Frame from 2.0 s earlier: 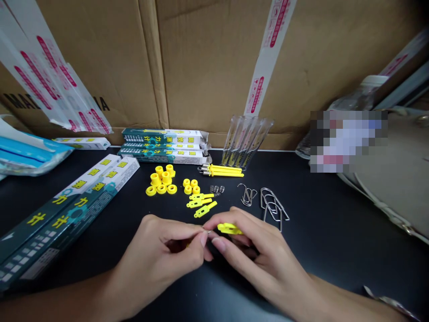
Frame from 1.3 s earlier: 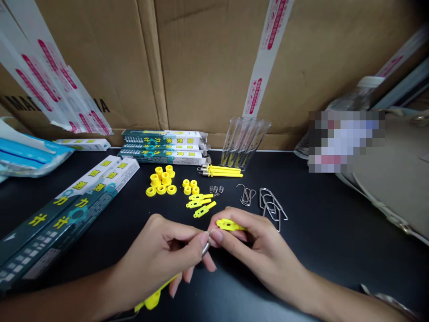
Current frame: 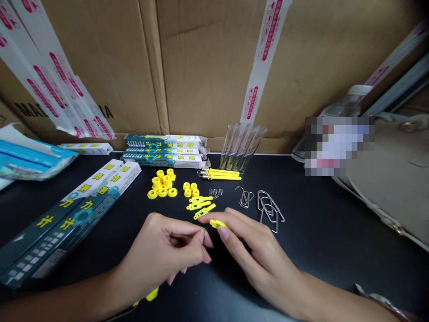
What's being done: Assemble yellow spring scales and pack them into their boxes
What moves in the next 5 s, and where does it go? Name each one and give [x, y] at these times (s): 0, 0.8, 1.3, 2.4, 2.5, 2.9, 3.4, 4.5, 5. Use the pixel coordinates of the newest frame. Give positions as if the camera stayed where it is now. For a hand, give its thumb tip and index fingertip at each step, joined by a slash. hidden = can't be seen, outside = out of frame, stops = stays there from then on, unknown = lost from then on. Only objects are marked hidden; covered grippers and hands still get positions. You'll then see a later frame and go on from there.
yellow rod with spring and hook: [168, 276] [168, 272] [166, 272] hidden hidden [185, 241] [166, 272] [183, 246] [183, 245]
flat yellow slotted connector: [219, 224] [214, 233] [214, 231] [208, 233] [208, 233] [208, 232] [214, 228] [210, 233] [212, 230]
left hand: [206, 243]/[210, 256] [201, 241]/[203, 259] [198, 241]/[204, 257] [199, 239]/[200, 259] [200, 239]/[199, 258] [201, 238]/[192, 257] [199, 230]/[201, 250] [198, 232]/[192, 249] [200, 235]/[198, 253]
right hand: [218, 230]/[199, 224] [211, 238]/[204, 230] [213, 234]/[204, 234] [210, 237]/[200, 239] [209, 237]/[201, 238] [205, 236]/[203, 241] [210, 231]/[203, 230] [211, 238]/[205, 243] [214, 233]/[202, 236]

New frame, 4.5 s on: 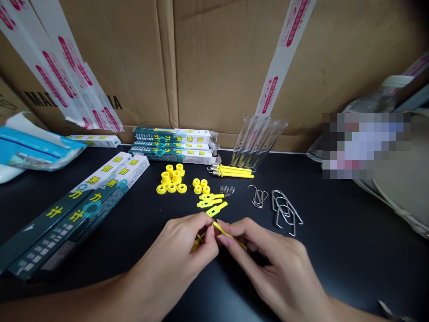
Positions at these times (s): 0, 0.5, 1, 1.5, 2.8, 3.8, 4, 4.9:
yellow rod with spring and hook: [195, 245] [195, 244] [195, 243] [180, 272] hidden hidden [198, 253] [202, 289]
flat yellow slotted connector: [225, 233] [228, 230] [235, 230] [244, 227] [246, 223] [244, 225] [246, 222] [248, 223]
left hand: [211, 231]/[205, 249] [212, 233]/[211, 253] [215, 230]/[211, 253] [221, 225]/[223, 212] [224, 230]/[216, 260] [218, 229]/[214, 258] [218, 215]/[224, 258] [231, 230]/[248, 267]
right hand: [227, 238]/[220, 243] [230, 233]/[217, 236] [228, 231]/[218, 232] [222, 228]/[215, 229] [224, 226]/[224, 246] [221, 229]/[221, 244] [222, 224]/[229, 247] [225, 226]/[225, 243]

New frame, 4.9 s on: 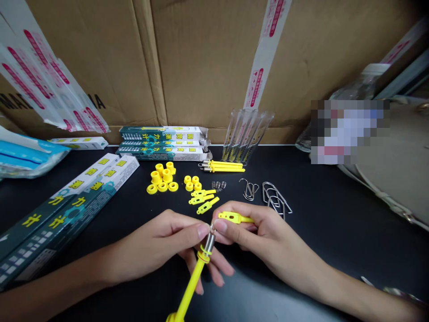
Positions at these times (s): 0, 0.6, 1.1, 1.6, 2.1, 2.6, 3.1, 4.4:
yellow rod with spring and hook: [191, 286] [184, 286] [188, 287] [188, 287] [187, 282] [191, 270] stops
flat yellow slotted connector: [235, 217] [234, 220] [224, 232] [222, 232] [221, 228] [225, 223] [224, 224] [227, 230]
left hand: [219, 225]/[237, 260] [217, 229]/[215, 261] [212, 230]/[211, 258] [212, 234]/[209, 257] [209, 227]/[204, 259] [209, 226]/[205, 249] stops
right hand: [213, 222]/[213, 239] [215, 223]/[208, 232] [220, 238]/[212, 231] [219, 241]/[206, 233] [218, 231]/[210, 231] [222, 226]/[216, 229] [219, 227]/[213, 229] [218, 230]/[220, 241]

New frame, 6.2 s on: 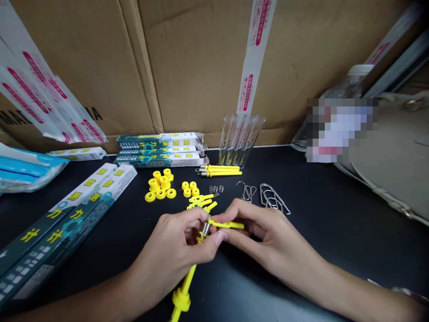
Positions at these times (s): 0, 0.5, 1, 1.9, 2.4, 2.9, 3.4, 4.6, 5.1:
yellow rod with spring and hook: [191, 271] [190, 261] [190, 257] [188, 268] [179, 272] [185, 261] [187, 256] [181, 271] [179, 269]
flat yellow slotted connector: [227, 224] [231, 213] [228, 213] [230, 219] [233, 219] [229, 227] [231, 217] [226, 211] [215, 211]
left hand: [220, 232]/[212, 244] [221, 221]/[217, 224] [214, 215]/[221, 234] [211, 211]/[209, 257] [215, 213]/[202, 249] [210, 212]/[199, 252] [210, 208]/[205, 245] [220, 221]/[222, 248] [216, 215]/[220, 231]
right hand: [216, 229]/[215, 232] [223, 217]/[214, 204] [219, 215]/[212, 214] [219, 224]/[219, 225] [218, 228]/[224, 228] [224, 228]/[221, 235] [222, 220]/[220, 224] [231, 204]/[218, 198] [229, 198]/[220, 199]

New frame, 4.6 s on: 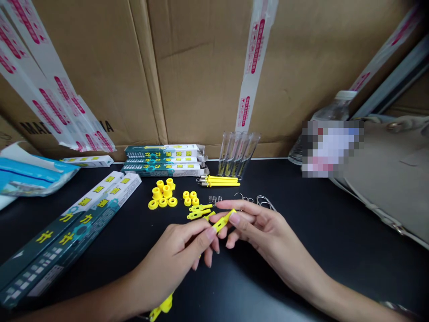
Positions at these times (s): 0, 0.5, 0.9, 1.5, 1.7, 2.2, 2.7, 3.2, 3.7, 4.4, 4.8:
yellow rod with spring and hook: [181, 276] [179, 273] [175, 275] [172, 279] [172, 277] [174, 273] [174, 276] [170, 273] [183, 276] [226, 270] [249, 269]
flat yellow slotted connector: [223, 221] [214, 220] [212, 218] [213, 226] [212, 223] [211, 222] [212, 225] [203, 213] [207, 204] [210, 202] [216, 201]
small metal coil spring: [220, 199] [220, 199] [220, 199] [222, 196] [218, 208] [215, 218] hidden hidden hidden hidden hidden
left hand: [217, 230]/[219, 256] [214, 224]/[218, 239] [214, 220]/[215, 230] [218, 226]/[218, 236] [215, 223]/[216, 230] [218, 223]/[219, 223] [220, 228]/[218, 226] [208, 214]/[206, 216] [213, 204]/[210, 203] [218, 199]/[216, 200] [224, 206]/[221, 203]
right hand: [227, 214]/[216, 209] [226, 209]/[218, 209] [226, 201]/[216, 192] [227, 200]/[223, 197] [224, 211]/[221, 205] [218, 223]/[214, 217] [213, 228]/[211, 215] [204, 269]/[197, 226] [193, 259]/[190, 249] [216, 232]/[206, 228] [216, 218]/[203, 224]

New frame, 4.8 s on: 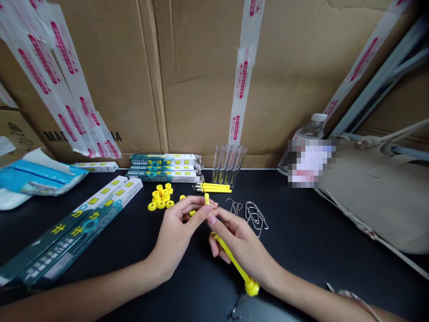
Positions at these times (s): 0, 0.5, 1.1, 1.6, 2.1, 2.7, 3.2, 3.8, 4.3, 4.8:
yellow rod with spring and hook: [231, 257] [237, 246] [241, 255] [241, 254] [236, 254] [227, 248] [218, 247] [216, 234] [205, 224] [197, 220]
flat yellow slotted connector: [207, 201] [219, 197] [219, 202] [217, 201] [208, 204] [195, 206] [192, 208] [185, 200] [170, 190] [173, 189]
clear plastic scale tube: [217, 165] [217, 165] [217, 165] [195, 151] [187, 169] [174, 179] [176, 186] [181, 196] [168, 186] [171, 186]
left hand: [213, 205]/[212, 204] [196, 183]/[195, 173] [222, 167]/[219, 162] [204, 154]/[206, 157] [194, 166]/[196, 171] [186, 183]/[189, 184] [186, 190]/[190, 191] [203, 209]/[191, 196] [191, 200]/[180, 189] [192, 201]/[183, 186]
right hand: [206, 214]/[196, 222] [217, 203]/[211, 214] [218, 208]/[209, 220] [217, 207]/[208, 220] [209, 211]/[207, 226] [211, 215]/[197, 209] [202, 227]/[196, 206] [200, 227]/[215, 215] [208, 241]/[203, 205] [200, 243]/[204, 214]

